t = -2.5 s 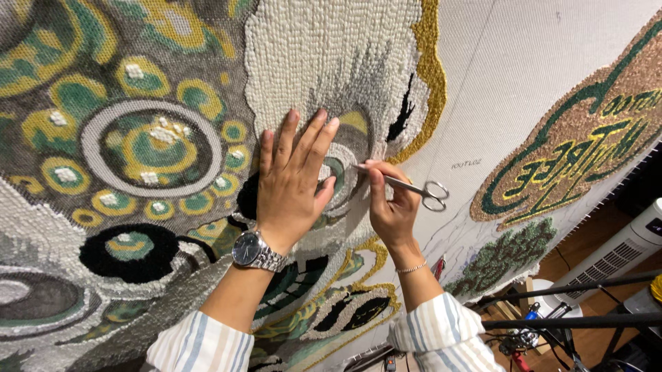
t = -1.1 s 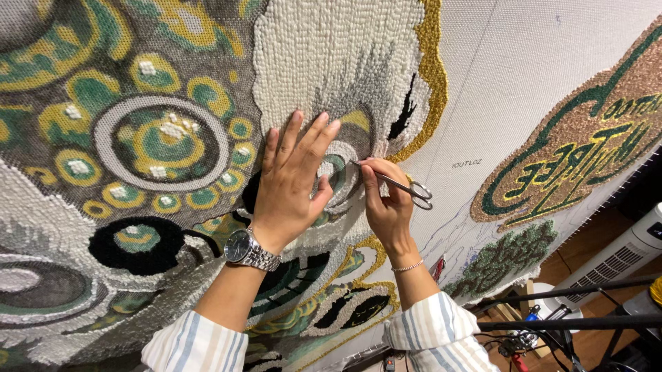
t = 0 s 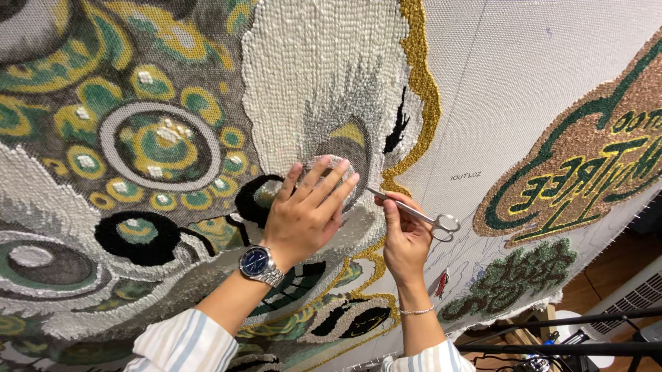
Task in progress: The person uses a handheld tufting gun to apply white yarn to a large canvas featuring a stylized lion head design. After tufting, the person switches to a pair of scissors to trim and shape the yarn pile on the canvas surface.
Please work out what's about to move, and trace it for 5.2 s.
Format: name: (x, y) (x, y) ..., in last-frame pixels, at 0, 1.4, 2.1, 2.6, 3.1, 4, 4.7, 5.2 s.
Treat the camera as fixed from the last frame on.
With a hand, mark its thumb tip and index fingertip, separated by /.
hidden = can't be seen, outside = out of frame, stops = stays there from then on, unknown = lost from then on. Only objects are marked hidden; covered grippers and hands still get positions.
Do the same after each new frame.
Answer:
small silver scissors: (416, 213) (398, 210) (391, 206) (398, 210) stops
right hand: (387, 205)/(387, 195) (372, 199)/(372, 192) (365, 196)/(365, 188) (371, 198)/(370, 191) stops

